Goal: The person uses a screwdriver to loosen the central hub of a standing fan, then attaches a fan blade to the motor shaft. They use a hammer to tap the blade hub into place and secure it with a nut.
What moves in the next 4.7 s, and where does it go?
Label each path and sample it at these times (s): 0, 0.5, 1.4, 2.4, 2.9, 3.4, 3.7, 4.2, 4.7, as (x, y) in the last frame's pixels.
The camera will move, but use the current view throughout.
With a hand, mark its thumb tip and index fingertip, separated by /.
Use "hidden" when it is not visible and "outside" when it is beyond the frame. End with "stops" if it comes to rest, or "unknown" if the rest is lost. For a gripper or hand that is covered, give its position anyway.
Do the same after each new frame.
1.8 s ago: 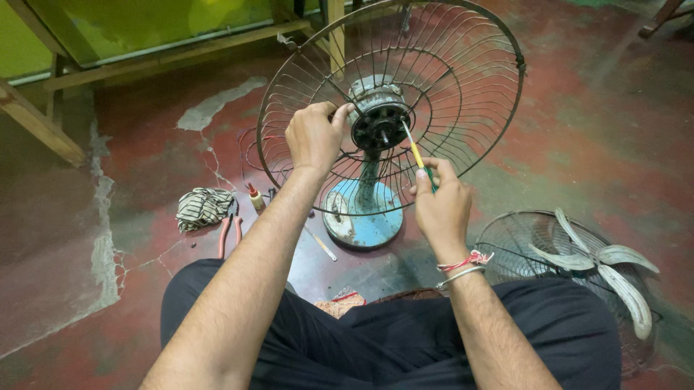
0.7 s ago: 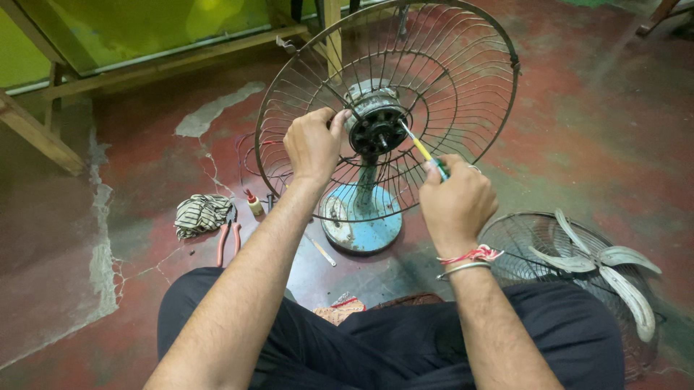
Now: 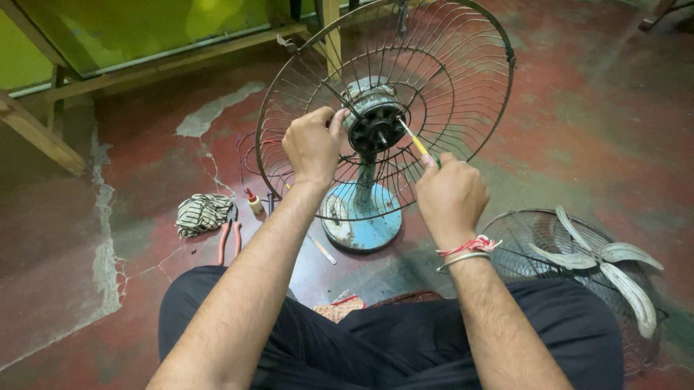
left hand: (347, 110)/(334, 123) (348, 111)/(334, 123) (344, 111)/(330, 121) (365, 128)/(375, 104) (372, 122)/(386, 96) (371, 120)/(380, 97) (371, 116)/(380, 98) (371, 117)/(381, 96) (377, 116)/(383, 99)
right hand: (427, 159)/(438, 169) (421, 161)/(432, 168) (414, 161)/(433, 158) (417, 162)/(432, 157) (420, 157)/(431, 174) (418, 159)/(428, 155) (419, 162)/(429, 158) (417, 165)/(428, 157) (427, 153)/(414, 162)

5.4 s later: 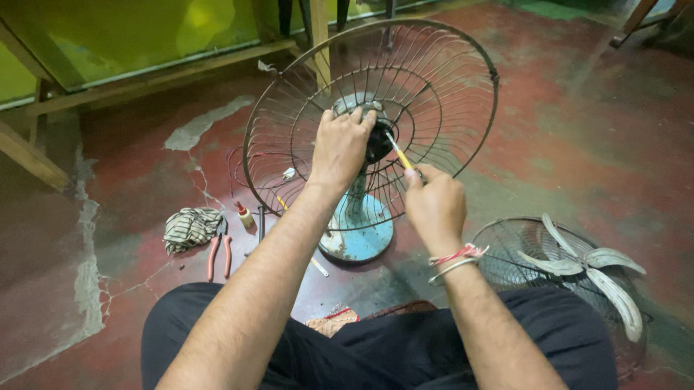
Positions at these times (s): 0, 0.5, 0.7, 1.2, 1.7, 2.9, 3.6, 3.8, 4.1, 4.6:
right hand: (411, 171)/(416, 169) (409, 177)/(418, 171) (407, 168)/(411, 168) (410, 171)/(420, 169) (410, 163)/(407, 180) (414, 169)/(420, 174) (412, 171)/(414, 167) (412, 172)/(415, 167) (412, 168)/(409, 171) (415, 166)/(402, 177)

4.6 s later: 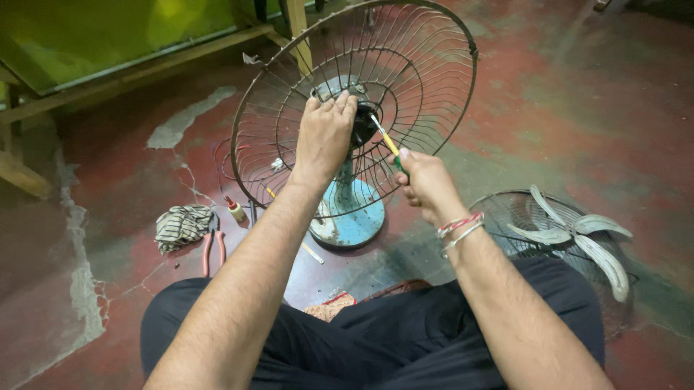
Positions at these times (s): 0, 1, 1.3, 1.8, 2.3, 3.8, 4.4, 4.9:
yellow and green screwdriver: (391, 146) (369, 174) (365, 175) (360, 174) (362, 184) (357, 184) (354, 183) (349, 172)
left hand: (346, 115)/(351, 96) (332, 158)/(327, 145) (335, 153)/(329, 137) (328, 151)/(320, 121) (327, 152)/(321, 119) (322, 152)/(318, 117) (317, 152)/(316, 117) (317, 156)/(303, 128)
right hand: (404, 152)/(391, 164) (373, 186)/(375, 173) (369, 187)/(372, 174) (364, 187)/(366, 174) (371, 182)/(357, 189) (355, 188)/(357, 193) (364, 175)/(354, 190) (358, 177)/(352, 193)

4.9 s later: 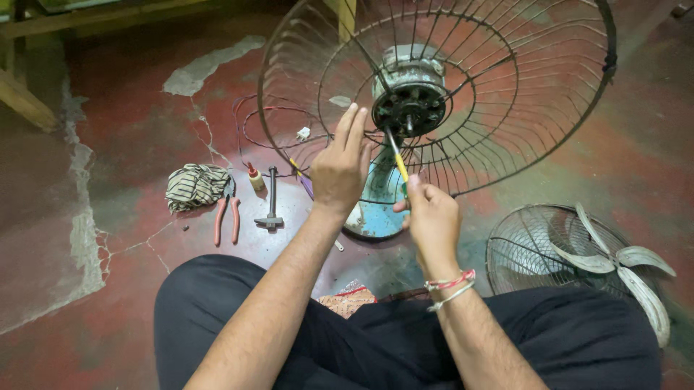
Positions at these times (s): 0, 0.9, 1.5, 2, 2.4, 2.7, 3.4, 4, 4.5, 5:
yellow and green screwdriver: (402, 170) (427, 177) (450, 186) (452, 190) (448, 191) (445, 193) (446, 193) (443, 193) (443, 191) (448, 189)
blue-based fan with motor and rear wire guard: (409, 105) (410, 110) (434, 112) (439, 118) (471, 130) (471, 130) (444, 120) stops
left hand: (368, 146)/(361, 111) (362, 132)/(367, 88) (390, 155)/(403, 114) (413, 169)/(410, 126) (407, 104)/(403, 95) outside (413, 85)/(413, 65) (409, 83)/(409, 61) (417, 81)/(418, 59) (418, 79)/(413, 66)
right hand: (413, 178)/(401, 194) (436, 187)/(438, 194) (458, 197)/(462, 199) (455, 201)/(460, 192) (452, 204)/(458, 193) (450, 206)/(455, 196) (450, 208)/(455, 191) (446, 207)/(450, 191) (448, 207)/(453, 190) (451, 204)/(455, 187)

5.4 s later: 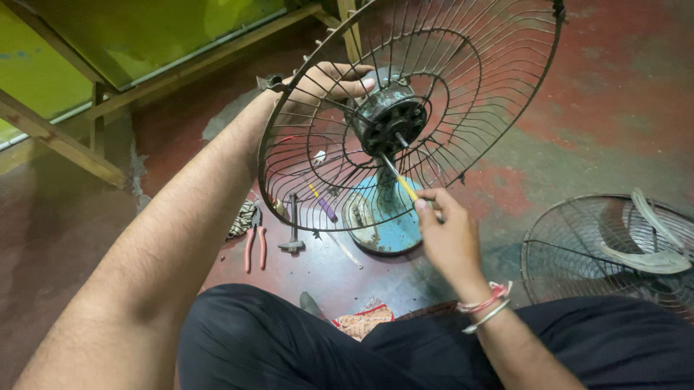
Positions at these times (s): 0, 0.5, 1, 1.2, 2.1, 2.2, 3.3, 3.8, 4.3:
right hand: (420, 202)/(419, 196) (420, 206)/(428, 201) (420, 200)/(413, 212) (416, 205)/(427, 199) (415, 202)/(422, 199) (415, 200)/(421, 199) (418, 193)/(416, 197) (418, 200)/(414, 210) (417, 202)/(421, 204)

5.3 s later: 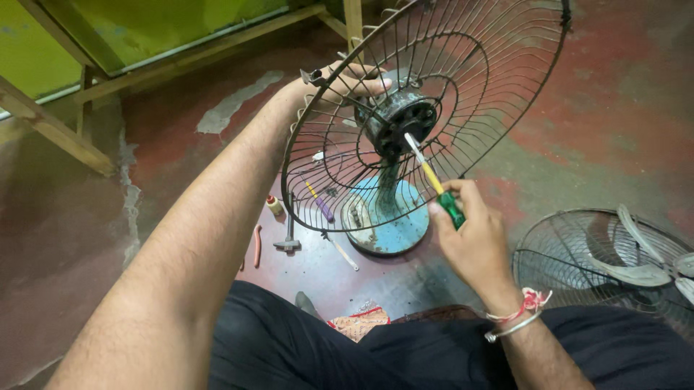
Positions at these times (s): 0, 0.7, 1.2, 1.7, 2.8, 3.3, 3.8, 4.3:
yellow and green screwdriver: (434, 180) (426, 170) (427, 166) (421, 161) (418, 163) (419, 156) (414, 156) (413, 156)
right hand: (433, 204)/(445, 189) (432, 185)/(437, 171) (435, 178)/(441, 170) (433, 174)/(431, 172) (433, 171)/(416, 184) (426, 175)/(443, 181) (425, 169)/(439, 186) (428, 173)/(432, 186)

